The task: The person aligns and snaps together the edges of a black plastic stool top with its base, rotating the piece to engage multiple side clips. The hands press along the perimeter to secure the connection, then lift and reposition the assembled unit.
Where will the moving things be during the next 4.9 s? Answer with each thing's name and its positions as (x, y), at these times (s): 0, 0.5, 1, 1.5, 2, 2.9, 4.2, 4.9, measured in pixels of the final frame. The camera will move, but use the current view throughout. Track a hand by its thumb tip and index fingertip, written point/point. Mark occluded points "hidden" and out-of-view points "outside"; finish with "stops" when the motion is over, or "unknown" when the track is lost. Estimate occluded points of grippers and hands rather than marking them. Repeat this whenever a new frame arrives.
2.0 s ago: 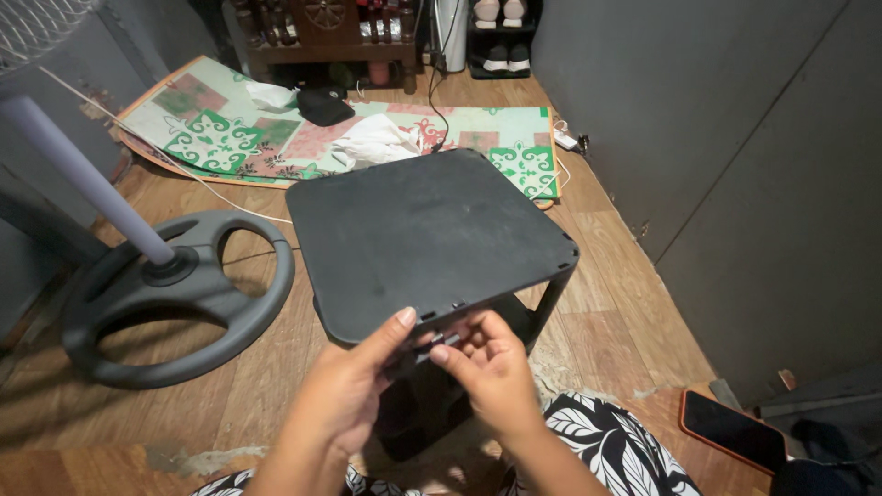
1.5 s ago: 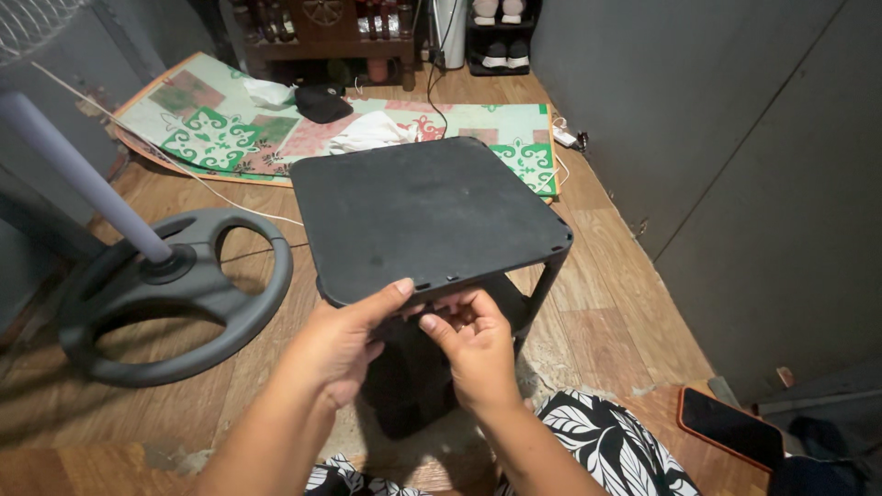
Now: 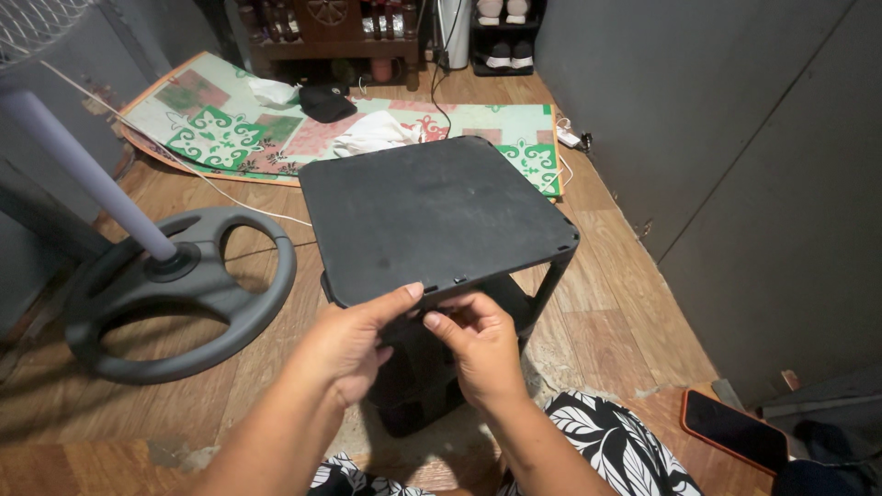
left hand: (412, 286)/(407, 288) (401, 278)/(412, 294) (398, 284)/(412, 294) (404, 288)/(415, 295) (406, 286)/(415, 299) (413, 290)/(426, 298) (429, 298)/(433, 296) (423, 296)/(427, 297)
right hand: (431, 319)/(438, 301) (442, 306)/(439, 303) (454, 303)/(454, 306) (454, 303)/(447, 305) (455, 302)/(447, 302) (463, 300)/(460, 302) (460, 322)/(461, 305) (458, 320)/(462, 305)

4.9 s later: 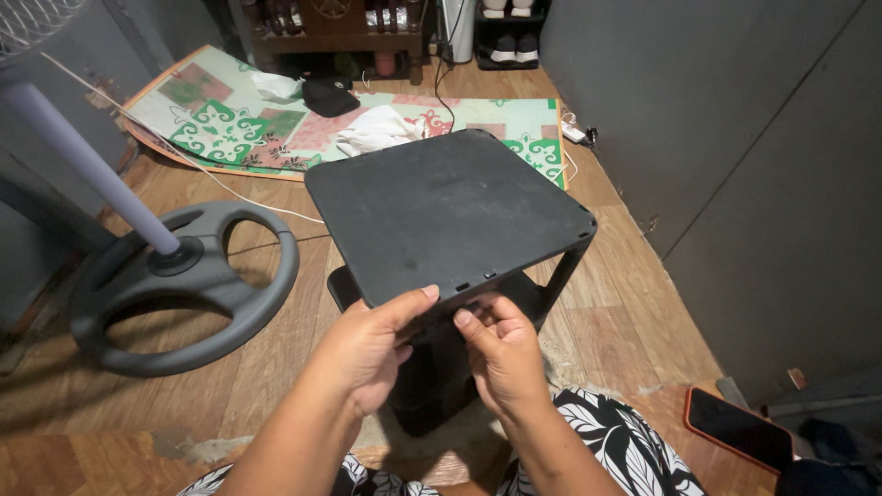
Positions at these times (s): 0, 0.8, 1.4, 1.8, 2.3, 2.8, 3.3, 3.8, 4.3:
right hand: (461, 316)/(465, 301) (465, 312)/(463, 300) (471, 311)/(470, 301) (493, 298)/(490, 293) (494, 299)/(489, 298) (481, 315)/(484, 297) (480, 316)/(483, 299) (485, 309)/(486, 287) (490, 306)/(492, 289)

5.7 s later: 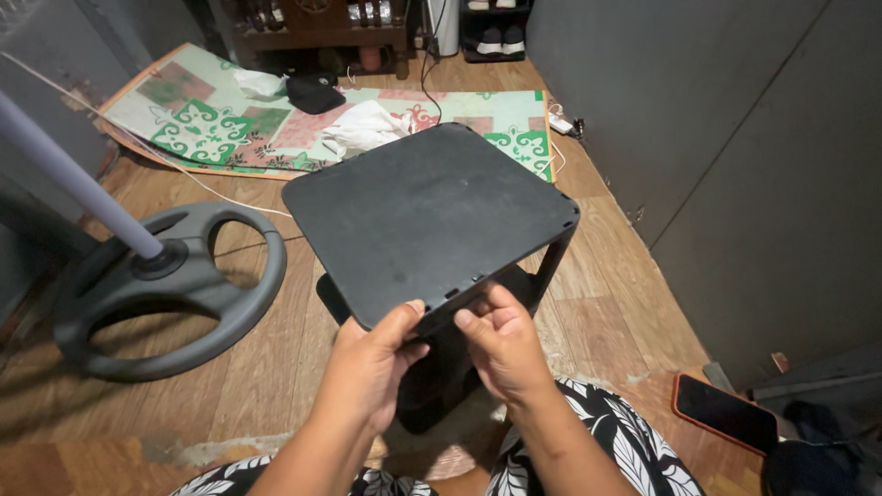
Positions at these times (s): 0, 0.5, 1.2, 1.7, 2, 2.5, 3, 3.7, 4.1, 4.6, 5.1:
black plastic tiered stool: (429, 244) (430, 244) (433, 250) (419, 230) (401, 230) (395, 217) (380, 227) (391, 230) (387, 225) (379, 230) (378, 226)
left hand: (413, 305)/(413, 294) (422, 303)/(417, 292) (435, 314)/(424, 284) (386, 256)/(404, 274) (345, 262)/(350, 254) (345, 249)/(344, 237) (288, 200)/(250, 219) (356, 268)/(358, 254) (289, 203)/(276, 199) (395, 286)/(403, 292) (378, 276)/(388, 269)
right hand: (462, 311)/(462, 286) (466, 286)/(467, 288) (472, 295)/(470, 303) (441, 267)/(445, 290) (546, 273)/(542, 274) (525, 203)/(518, 214) (408, 297)/(397, 314) (529, 172)/(507, 172) (482, 267)/(466, 250) (455, 287)/(446, 270) (442, 300)/(439, 279)

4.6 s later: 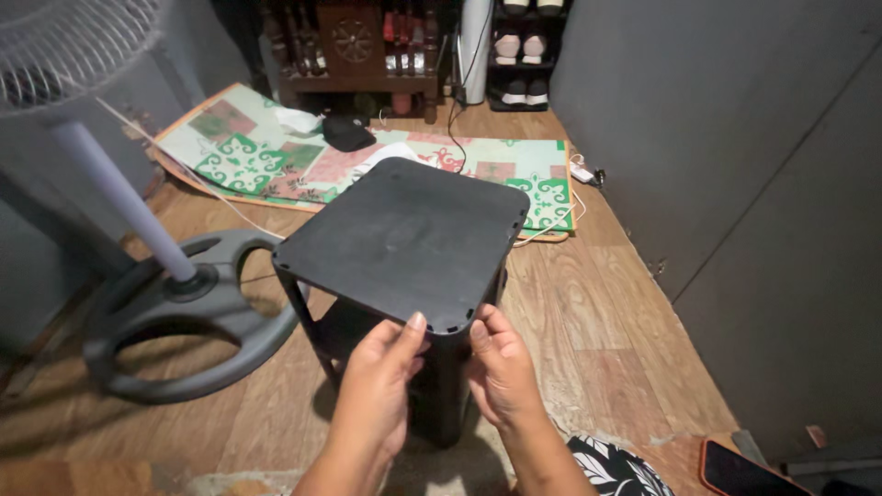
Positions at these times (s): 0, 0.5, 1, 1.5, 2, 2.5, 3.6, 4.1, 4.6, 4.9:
left hand: (417, 324)/(423, 330) (401, 313)/(411, 307) (407, 308)/(417, 300) (406, 311)/(415, 302) (416, 312)/(421, 307) (417, 315)/(418, 309) (303, 283)/(297, 278) (416, 297)/(421, 328) (406, 296)/(419, 309) (405, 295)/(414, 308)
right hand: (475, 327)/(466, 310) (461, 340)/(459, 318) (461, 337)/(457, 322) (461, 337)/(458, 323) (459, 338)/(473, 287) (460, 319)/(449, 313) (476, 323)/(476, 315) (476, 323)/(470, 315) (478, 323)/(479, 302) (479, 323)/(476, 307)

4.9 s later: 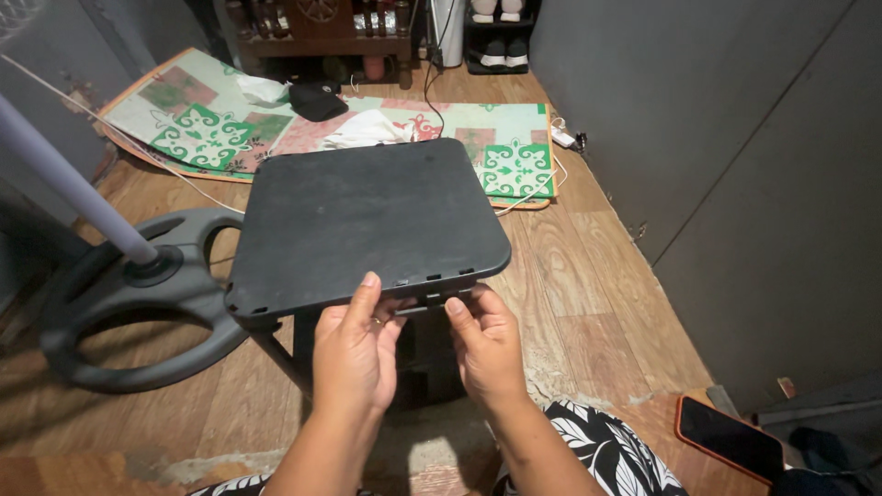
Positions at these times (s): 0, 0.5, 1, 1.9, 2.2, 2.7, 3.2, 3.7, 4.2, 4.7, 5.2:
left hand: (370, 278)/(381, 290) (361, 278)/(375, 287) (390, 277)/(396, 278) (402, 274)/(397, 252) (401, 265)/(396, 243) (398, 266)/(395, 250) (399, 264)/(403, 256) (406, 262)/(406, 275) (402, 266)/(404, 252) (402, 263)/(399, 248) (403, 262)/(407, 257)
right hand: (452, 303)/(450, 285) (444, 307)/(442, 290) (448, 296)/(446, 290) (441, 302)/(438, 285) (440, 296)/(437, 278) (446, 301)/(439, 282) (442, 302)/(435, 289) (440, 298)/(439, 296) (424, 304)/(427, 286) (423, 303)/(426, 289) (423, 293)/(426, 272)

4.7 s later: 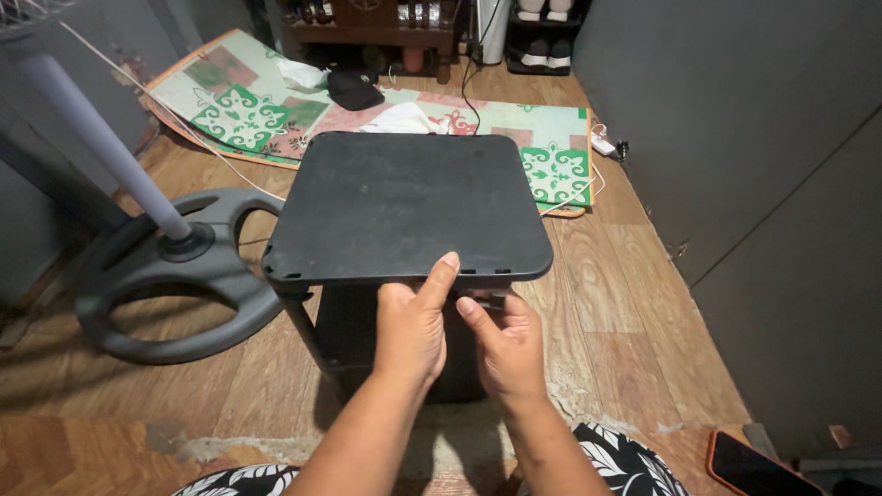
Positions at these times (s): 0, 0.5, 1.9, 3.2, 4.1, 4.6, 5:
left hand: (450, 262)/(445, 246) (451, 261)/(454, 256) (441, 269)/(439, 278) (449, 286)/(450, 272) (462, 308)/(461, 288) (461, 304)/(465, 288) (460, 303)/(458, 290)
right hand: (465, 305)/(468, 291) (466, 295)/(471, 273) (487, 307)/(488, 302) (524, 285)/(508, 276) (523, 288)/(506, 287) (520, 287)/(502, 291) (526, 283)/(511, 289)

